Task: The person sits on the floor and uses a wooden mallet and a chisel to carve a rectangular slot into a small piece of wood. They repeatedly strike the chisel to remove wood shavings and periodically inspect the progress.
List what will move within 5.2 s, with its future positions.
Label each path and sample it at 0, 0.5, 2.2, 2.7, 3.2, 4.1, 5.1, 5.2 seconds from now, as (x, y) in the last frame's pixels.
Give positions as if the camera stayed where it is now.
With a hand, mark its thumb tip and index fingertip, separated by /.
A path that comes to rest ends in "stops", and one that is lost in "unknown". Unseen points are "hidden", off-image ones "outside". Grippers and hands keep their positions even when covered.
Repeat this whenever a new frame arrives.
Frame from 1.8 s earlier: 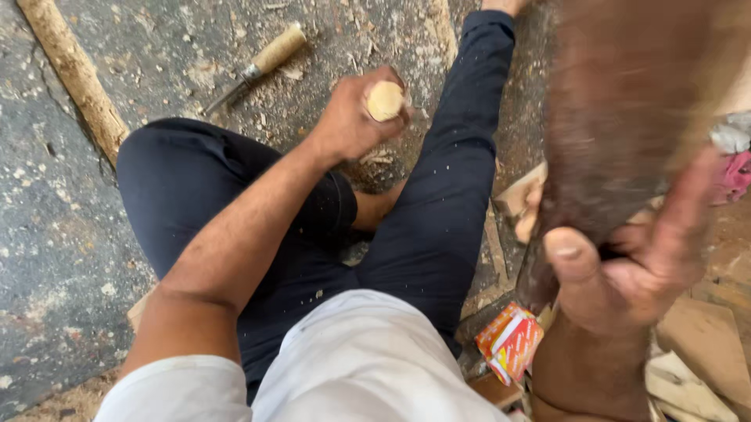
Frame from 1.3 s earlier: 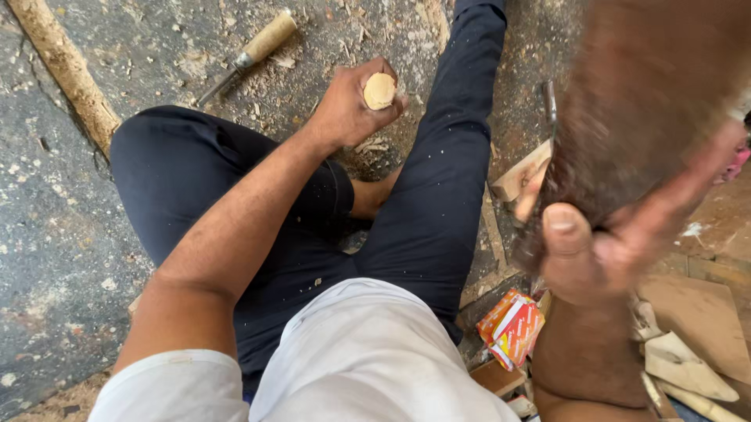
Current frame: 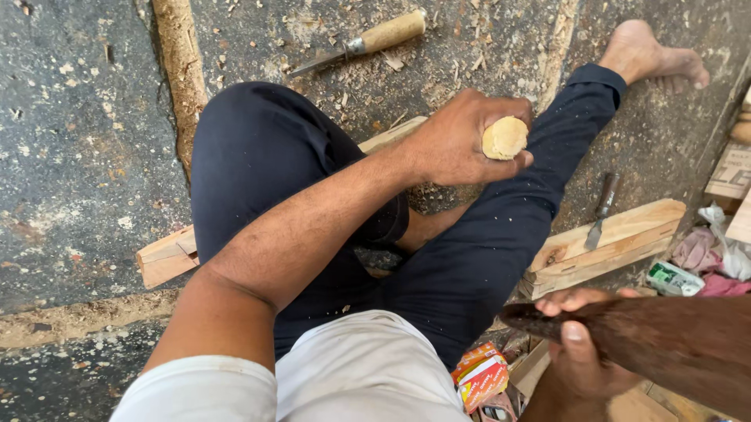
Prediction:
dark wooden club mallet: (663, 340) (545, 218) (484, 228) (490, 228) (496, 229) (499, 255) (525, 262) (561, 247)
wide chisel with blue neck: (500, 141) hidden (435, 139) outside outside outside stops
narrow chisel with pale wooden handle: (358, 45) (358, 45) (358, 45) (358, 45) (358, 45) (380, 16) (443, 71) (443, 80)
left hand: (526, 165)/(510, 150) (522, 182)/(516, 168) (446, 137)/(435, 127) outside outside (379, 71)/(383, 22) (453, 74)/(451, 65) (451, 94)/(447, 85)
right hand: (570, 326)/(621, 298) (523, 281)/(567, 246) (460, 256)/(467, 250) unknown

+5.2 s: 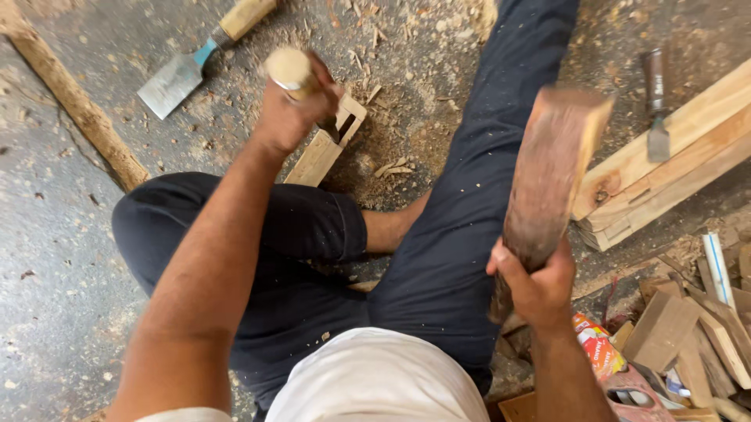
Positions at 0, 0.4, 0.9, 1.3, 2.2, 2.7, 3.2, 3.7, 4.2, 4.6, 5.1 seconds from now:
dark wooden club mallet: (544, 193) (294, 106) (372, 132) (551, 202) (590, 144) (601, 166) (701, 227) (619, 98) (520, 84) (634, 151) (682, 278)
narrow chisel with pale wooden handle: (307, 91) (325, 120) (345, 151) (368, 116) (368, 78) (374, 68) (381, 107) (357, 75) (379, 118) (345, 50) (345, 63)
left hand: (336, 95)/(328, 90) (343, 104)/(339, 90) (375, 150)/(381, 120) (387, 136)/(391, 123) (424, 109)/(426, 77) (429, 103)/(432, 79) (426, 129)/(426, 110) (422, 117)/(427, 76) (423, 135)/(442, 102) (419, 71)/(412, 19) (418, 79)/(418, 44)
right hand: (501, 247)/(516, 230) (365, 162)/(356, 59) (401, 195)/(423, 107) (514, 247)/(583, 199) (490, 178)/(509, 123) (547, 168)/(686, 50) (715, 206)/outside (565, 202)/(623, 143) (502, 179)/(581, 94) (554, 219)/(680, 142) (656, 308)/(733, 211)

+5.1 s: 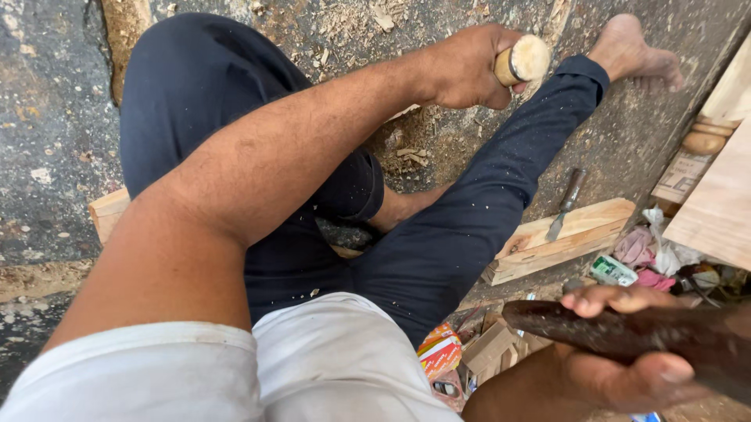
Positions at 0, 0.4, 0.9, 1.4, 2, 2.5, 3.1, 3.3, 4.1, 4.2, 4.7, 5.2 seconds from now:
dark wooden club mallet: (669, 340) (663, 315) (546, 149) (664, 265) (586, 215) (585, 249) (541, 171) (507, 122) (559, 128) (559, 128) (559, 128) hidden
narrow chisel with pale wooden handle: (513, 66) (488, 93) (502, 84) (555, 69) (515, 86) (496, 122) (488, 120) (530, 62) (466, 125) (471, 127) (464, 122) (457, 126)
wooden bar with rectangular slot: (401, 114) (401, 114) (401, 114) (401, 114) (401, 114) (401, 114) (401, 114) (401, 114) (324, 38) (315, 28) outside (333, 76)
left hand: (504, 105)/(524, 79) (483, 118)/(512, 96) (486, 118)/(513, 96) (531, 101)/(559, 74) (497, 125)/(524, 103) (477, 140)/(508, 122) (480, 145)/(510, 127) (526, 103)/(547, 61) (94, 169)/(40, 126) (105, 170)/(58, 132) (46, 132)/(44, 134) (165, 163)/(134, 131)
right hand: (666, 355)/(699, 311) (555, 265)/(652, 280) (505, 213)/(527, 198) (557, 298)/(569, 273) (505, 269)/(525, 251) (478, 252)/(497, 238) (476, 222)/(484, 209) (464, 152)/(468, 152) (434, 143)/(438, 131) (443, 134)/(439, 131) (435, 135)/(434, 130) (434, 136)/(433, 134)

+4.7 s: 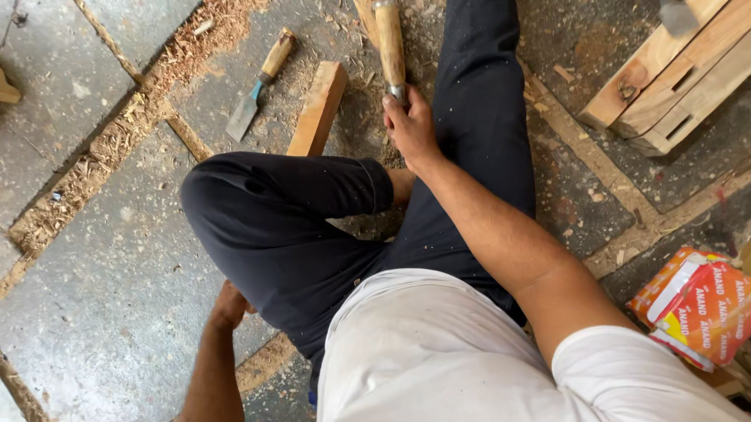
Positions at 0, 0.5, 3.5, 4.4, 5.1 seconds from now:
dark wooden club mallet: (367, 23) hidden (496, 155) (538, 150) (562, 93)
wide chisel with blue neck: (258, 87) (258, 87) (295, 69) (398, 107) (393, 93)
wooden bar with rectangular slot: (316, 115) (373, 139) (315, 121) stops
left hand: (253, 267)/(265, 273) (310, 256)/(297, 251) (312, 80)/(311, 72) (412, 126)/(408, 89) (399, 120)/(410, 84)
right hand: (386, 102)/(387, 100) (385, 103)/(387, 102) (509, 212)/(534, 157) (526, 198)/(549, 164) (490, 150)/(559, 66)

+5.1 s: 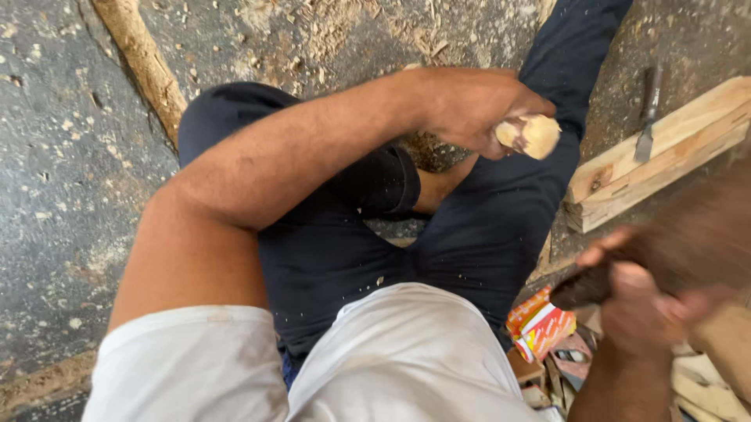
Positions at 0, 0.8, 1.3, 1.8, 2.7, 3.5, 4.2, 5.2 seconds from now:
dark wooden club mallet: (675, 246) (595, 160) (673, 169) (718, 222) (555, 216) (567, 206) (674, 212) (575, 158)
wide chisel with blue neck: (522, 134) (530, 130) (532, 116) (518, 113) (467, 54) (486, 66) (524, 108) (477, 96)
left hand: (497, 154)/(536, 131) (504, 150)/(551, 124) (500, 145)/(547, 119) (482, 138)/(517, 120) (486, 77)/(476, 49) (511, 96)/(493, 75) (528, 119)/(521, 94) (487, 118)/(483, 92)
right hand: (618, 269)/(701, 238) (555, 229)/(620, 187) (575, 234)/(651, 183) (600, 248)/(633, 207) (523, 248)/(566, 224) (538, 249)/(554, 227) (549, 230)/(614, 184) (515, 219)/(564, 177)

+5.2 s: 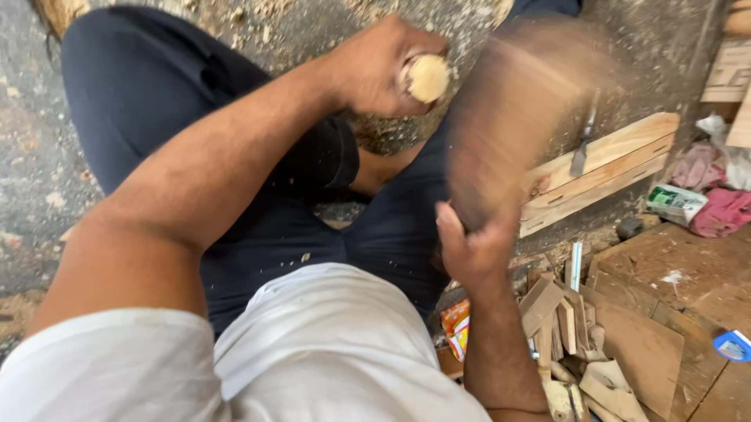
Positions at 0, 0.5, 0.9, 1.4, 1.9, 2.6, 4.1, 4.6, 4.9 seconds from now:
dark wooden club mallet: (505, 147) (463, 145) (473, 85) (450, 14) (454, 6) (454, 6) (454, 6) (445, 38) (443, 41)
wide chisel with blue neck: (422, 79) (357, 30) (360, 19) outside (401, 26) (355, 3) (394, 29) (403, 48) (403, 48)
wooden bar with rectangular slot: (330, 72) (330, 72) (330, 72) (330, 72) (330, 72) (343, 34) (327, 86) stops
left hand: (431, 102)/(429, 75) outside/(404, 3) (433, 4)/outside outside outside (315, 50)/outside unknown
right hand: (447, 204)/(495, 166) (439, 188)/(446, 175) (448, 126)/(456, 115) (442, 47)/(481, 10) (401, 75)/(422, 20) (372, 61)/(392, 4) (391, 46)/(401, 38) (431, 75)/(462, 40) (422, 94)/(457, 61)

